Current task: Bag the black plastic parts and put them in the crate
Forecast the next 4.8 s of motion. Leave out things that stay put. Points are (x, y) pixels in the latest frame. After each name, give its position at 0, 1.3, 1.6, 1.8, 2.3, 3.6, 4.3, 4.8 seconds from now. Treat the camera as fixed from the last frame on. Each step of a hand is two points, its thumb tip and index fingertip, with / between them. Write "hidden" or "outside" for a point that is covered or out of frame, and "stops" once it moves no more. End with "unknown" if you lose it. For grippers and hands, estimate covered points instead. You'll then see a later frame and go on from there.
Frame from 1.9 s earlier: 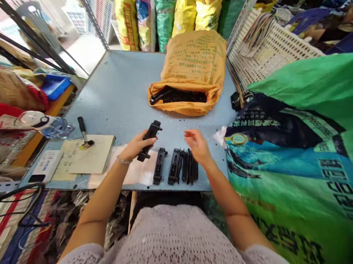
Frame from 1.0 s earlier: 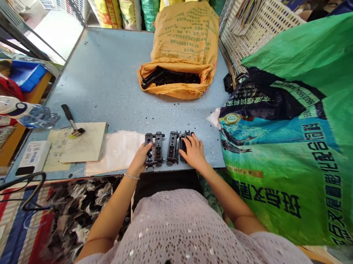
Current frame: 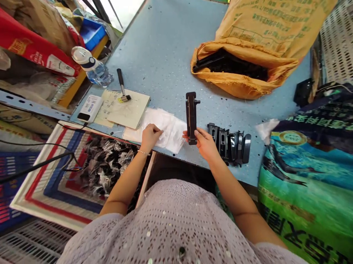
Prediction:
black plastic part: (212, 136) (211, 140) (208, 140) (196, 140) (163, 133) hidden hidden hidden
black plastic part: (223, 143) (223, 143) (223, 143) (223, 143) (223, 143) (223, 143) (192, 122) (168, 113)
right hand: (194, 131)/(189, 129) (208, 139)/(207, 138) (217, 137)/(207, 130) (203, 138)/(202, 134) (173, 140)/(170, 133) (190, 148)/(181, 141) (193, 135)/(197, 122) (172, 123)/(168, 122)

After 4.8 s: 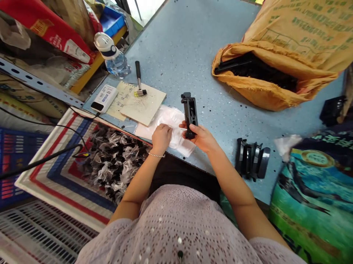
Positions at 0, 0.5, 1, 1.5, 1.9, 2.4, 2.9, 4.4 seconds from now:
black plastic part: (190, 115) (182, 118) (179, 117) (177, 127) (172, 126) (171, 142) hidden hidden
black plastic part: (244, 158) (244, 158) (244, 158) (244, 158) (244, 158) (244, 158) (245, 153) (186, 125)
clear plastic bag: (171, 128) (167, 125) (167, 128) (169, 129) (165, 121) (164, 130) hidden hidden
left hand: (172, 129)/(170, 130) (161, 124)/(152, 125) (157, 128)/(158, 129) (155, 130)/(158, 116) (160, 139)/(163, 119) (168, 154)/(174, 140) unknown
right hand: (190, 126)/(185, 124) (181, 125)/(181, 124) (181, 122)/(177, 123) (182, 139)/(182, 126) (172, 127)/(168, 127) (174, 156)/(167, 140) (231, 157)/(229, 152) (186, 130)/(183, 129)

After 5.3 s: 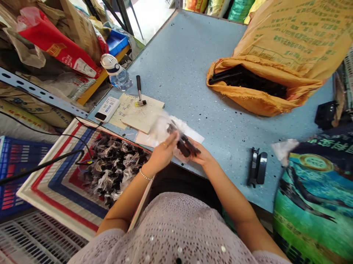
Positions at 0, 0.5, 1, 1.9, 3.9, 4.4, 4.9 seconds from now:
black plastic part: (183, 142) (136, 173) hidden hidden hidden hidden hidden
black plastic part: (258, 167) (258, 167) (258, 167) (203, 131) hidden hidden hidden
clear plastic bag: (164, 129) (144, 176) hidden hidden hidden hidden hidden
left hand: (170, 148)/(179, 135) (136, 171)/(140, 165) (117, 144)/(117, 144) (171, 133)/(167, 134) (133, 150)/(132, 146) (166, 153)/(165, 153) (231, 96)/(235, 91)
right hand: (184, 143)/(180, 138) (181, 165)/(175, 161) (210, 157)/(206, 153) (205, 140)/(198, 139) unknown

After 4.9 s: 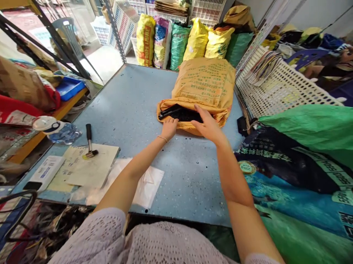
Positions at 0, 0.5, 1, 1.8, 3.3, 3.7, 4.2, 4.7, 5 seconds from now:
black plastic part: hidden hidden (167, 134) (173, 183) (206, 208) stops
black plastic part: hidden hidden (189, 129) (189, 136) (168, 172) (185, 197) stops
black plastic part: hidden hidden hidden (198, 140) (198, 140) (194, 141) (177, 170) (175, 187) (176, 194)
left hand: (176, 129)/(179, 124) (175, 122)/(173, 117) (167, 141)/(165, 134) (174, 166)/(176, 166) (171, 165)/(170, 162) (177, 170)/(175, 162) (177, 166)/(172, 152) (172, 181)/(169, 174) (174, 175)/(172, 167)
right hand: (192, 124)/(191, 113) (200, 131)/(199, 127) (186, 148)/(188, 140) (179, 173)/(177, 175) (176, 171)/(178, 175) (189, 150)/(193, 142) (184, 155)/(182, 167) (197, 140)/(201, 142) (208, 139)/(207, 141)

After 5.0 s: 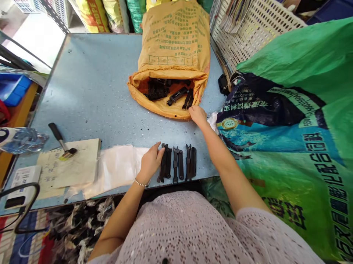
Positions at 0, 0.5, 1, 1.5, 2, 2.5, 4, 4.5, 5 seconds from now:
black plastic part: (191, 162) (191, 162) (191, 162) (191, 162) (190, 160) (198, 155) (195, 135) stops
black plastic part: (178, 164) (178, 164) (178, 164) (178, 164) (178, 164) (178, 164) (189, 145) (186, 144) (186, 144)
black plastic part: (165, 163) (178, 149) stops
black plastic part: (189, 99) (188, 102) (181, 121) (162, 139) (162, 158) (168, 157) (174, 141) stops
black plastic part: (177, 96) (177, 96) (177, 96) (177, 96) (177, 96) (174, 96) (162, 152) (130, 162) (95, 172)
clear plastic bag: hidden hidden hidden hidden hidden hidden hidden (128, 164) (121, 171)
left hand: (164, 149)/(161, 143) (162, 144)/(162, 138) (176, 119)/(176, 118) (162, 138)/(158, 127) (162, 160)/(157, 149) (168, 159)/(166, 153) (161, 140)/(166, 142) (127, 169)/(127, 170) (109, 176)/(113, 172)
right hand: (191, 106)/(190, 109) (192, 103)/(192, 102) (181, 129)/(182, 130) (166, 133)/(169, 144) (186, 157)/(190, 150) (176, 97)/(169, 92) (188, 144)/(189, 132) (152, 160)/(151, 157) (124, 163)/(124, 163)

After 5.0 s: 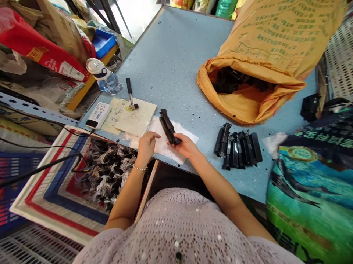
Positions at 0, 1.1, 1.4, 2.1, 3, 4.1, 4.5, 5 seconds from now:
black plastic part: (232, 151) (232, 151) (232, 151) (232, 151) (232, 151) (231, 150) (224, 150) (177, 132)
black plastic part: (222, 140) (222, 140) (219, 138) (187, 136) (166, 147) (115, 159) hidden hidden
black plastic part: (168, 128) (130, 181) hidden hidden hidden hidden hidden hidden
clear plastic bag: (165, 141) (137, 179) hidden hidden hidden hidden hidden hidden
clear plastic bag: hidden hidden (163, 135) (163, 137) (164, 136) (117, 163) hidden hidden
left hand: (156, 139)/(159, 138) (132, 180)/(136, 173) (117, 165)/(115, 166) (152, 138)/(146, 135) (148, 140)/(151, 130) (118, 161)/(119, 162) (154, 148)/(154, 151) (162, 140)/(157, 140)
right hand: (175, 135)/(173, 135) (213, 147)/(211, 148) (222, 147)/(224, 148) (190, 148)/(183, 143) (176, 152)/(171, 151) (232, 156)/(235, 154) (229, 160)/(232, 154) (177, 143)/(174, 141)

